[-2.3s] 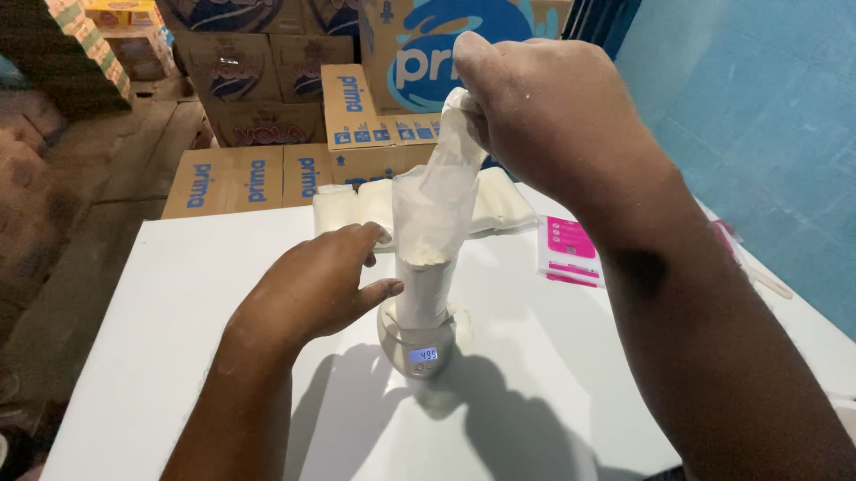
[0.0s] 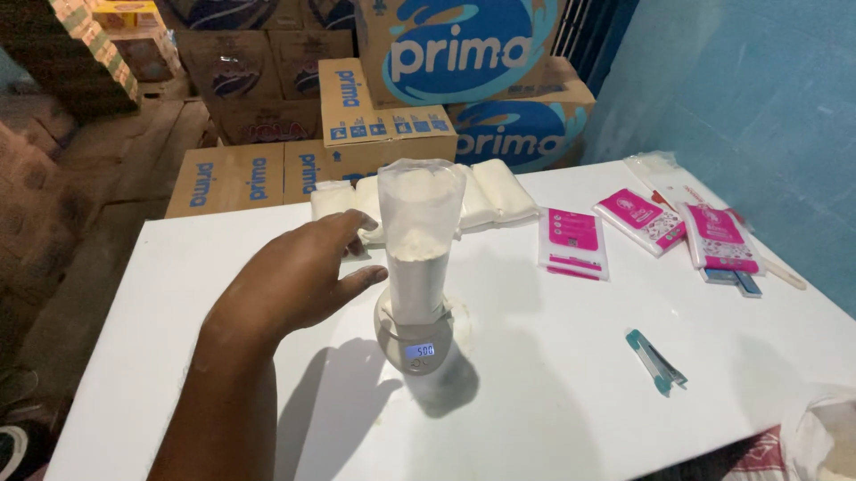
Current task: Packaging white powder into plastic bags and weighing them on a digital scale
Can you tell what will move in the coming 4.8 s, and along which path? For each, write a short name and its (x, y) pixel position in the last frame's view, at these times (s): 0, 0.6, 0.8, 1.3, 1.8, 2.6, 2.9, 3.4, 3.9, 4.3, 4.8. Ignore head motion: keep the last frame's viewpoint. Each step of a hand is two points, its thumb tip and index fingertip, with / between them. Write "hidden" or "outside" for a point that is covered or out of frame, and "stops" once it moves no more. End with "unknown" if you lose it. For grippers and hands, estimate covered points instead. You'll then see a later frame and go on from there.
open clear plastic bag of white powder: (419, 247) (419, 247) (415, 238) (449, 231) (515, 327) (515, 334) (516, 341) (521, 338) (513, 338) (517, 340) (522, 321)
left hand: (377, 274)/(366, 237) (363, 209)/(381, 161) (369, 214)/(404, 182) (403, 167)/(394, 181) (491, 278)/(479, 284) (488, 297)/(478, 306) (485, 294)/(475, 303) (471, 296)/(481, 307) (469, 285)/(476, 295) (460, 288)/(476, 299) (471, 271)/(487, 283)
right hand: (808, 379)/(817, 364) (480, 209)/(447, 167) (476, 212)/(444, 188) (514, 184)/(512, 190) (593, 292)/(581, 285) (588, 299)/(581, 306) (591, 304)/(581, 306) (597, 303)/(583, 304) (594, 293)/(580, 294) (592, 291)/(579, 289) (610, 280)/(600, 282)

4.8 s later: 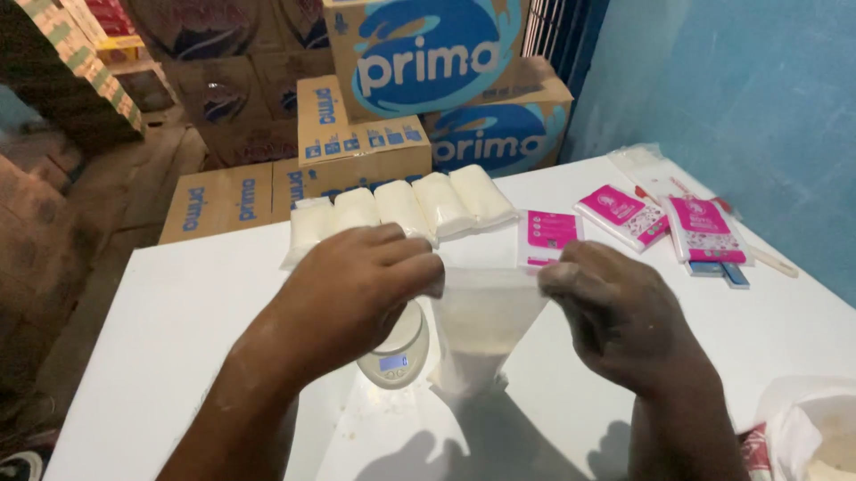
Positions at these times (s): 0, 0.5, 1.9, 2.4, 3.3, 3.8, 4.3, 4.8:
open clear plastic bag of white powder: (479, 334) (477, 343) (479, 348) (482, 364) (483, 354) stops
left hand: (416, 288)/(429, 300) (422, 296)/(432, 308) (413, 297)/(426, 306) (428, 328)/(437, 328) (439, 359)/(439, 350) (427, 357)/(433, 345) (430, 346)/(429, 360) (440, 346)/(446, 346)
right hand: (555, 289)/(545, 292) (554, 297)/(542, 306) (550, 291)/(544, 298) (554, 312)/(548, 316) (517, 369)/(522, 317) (532, 362)/(528, 321) (538, 352)/(527, 340) (522, 338)/(503, 343)

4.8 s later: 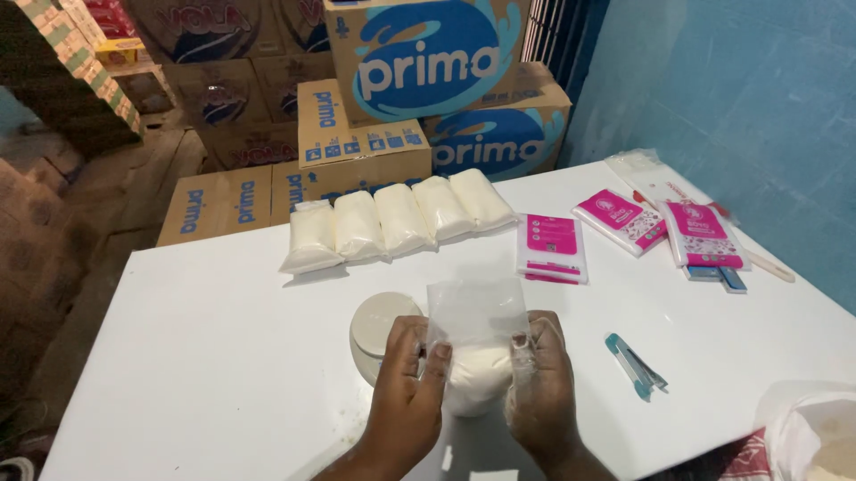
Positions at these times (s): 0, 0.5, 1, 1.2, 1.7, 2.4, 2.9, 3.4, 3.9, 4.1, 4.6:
left hand: (440, 344)/(445, 344) (439, 332)/(438, 357) (441, 339)/(435, 359) (443, 340)/(433, 365) (440, 343)/(430, 368) (432, 333)/(449, 344) (428, 358)/(470, 322) (478, 420)/(484, 345) (497, 413)/(478, 340) (502, 408)/(477, 336) (503, 401)/(485, 360)
right hand: (521, 335)/(502, 341) (513, 334)/(501, 358) (505, 334)/(497, 357) (501, 336)/(492, 359) (499, 336)/(486, 352) (459, 409)/(438, 354) (450, 418)/(440, 354) (462, 440)/(429, 356) (459, 436)/(432, 360) (460, 435)/(435, 352) (484, 431)/(443, 351)

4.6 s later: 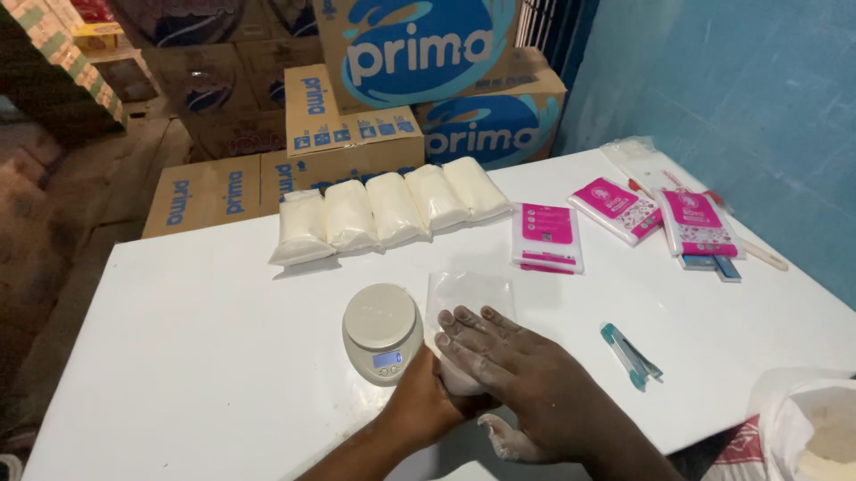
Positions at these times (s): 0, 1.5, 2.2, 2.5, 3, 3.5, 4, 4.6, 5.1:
open clear plastic bag of white powder: (467, 333) (463, 328) (480, 334) (479, 342) (480, 347) (482, 325) (481, 326) (486, 329) (492, 329)
left hand: (502, 388)/(482, 346) (506, 396)/(476, 324) (441, 323)/(468, 302) (445, 310)/(479, 310) (457, 326)/(469, 299) (445, 293)/(462, 302) (446, 292)/(456, 307) (447, 303)/(468, 302) (515, 394)/(478, 319)
right hand: (484, 420)/(441, 339) (469, 415)/(428, 348) (527, 312)/(519, 312) (531, 318)/(530, 319) (537, 325)/(529, 305) (520, 303)/(515, 308) (526, 295)/(521, 288) (532, 299)/(528, 314) (546, 301)/(532, 295)

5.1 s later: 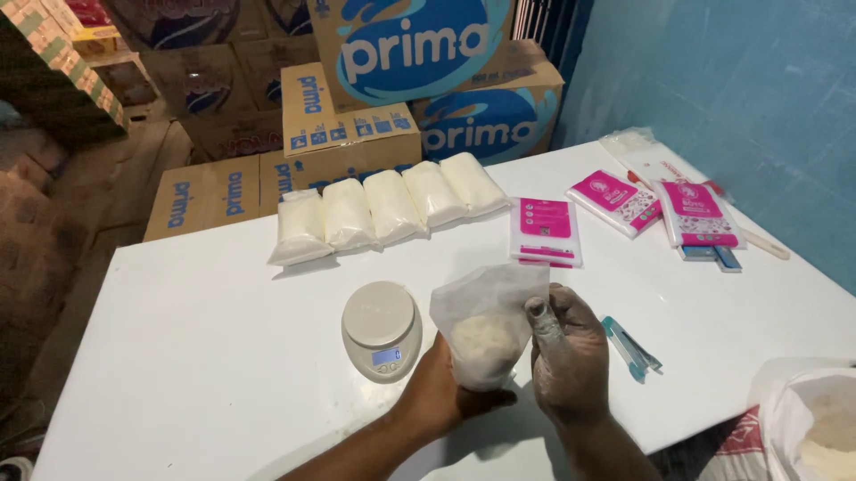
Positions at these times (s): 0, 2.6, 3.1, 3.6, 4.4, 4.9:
open clear plastic bag of white powder: (487, 331) (482, 299) (488, 301) (483, 314) stops
left hand: (510, 396)/(474, 322) (514, 378)/(469, 290) (512, 385)/(475, 290) (509, 378)/(474, 289) (441, 297)/(437, 308) (439, 295)/(424, 318)
right hand: (539, 302)/(526, 297) (458, 414)/(460, 403) unknown

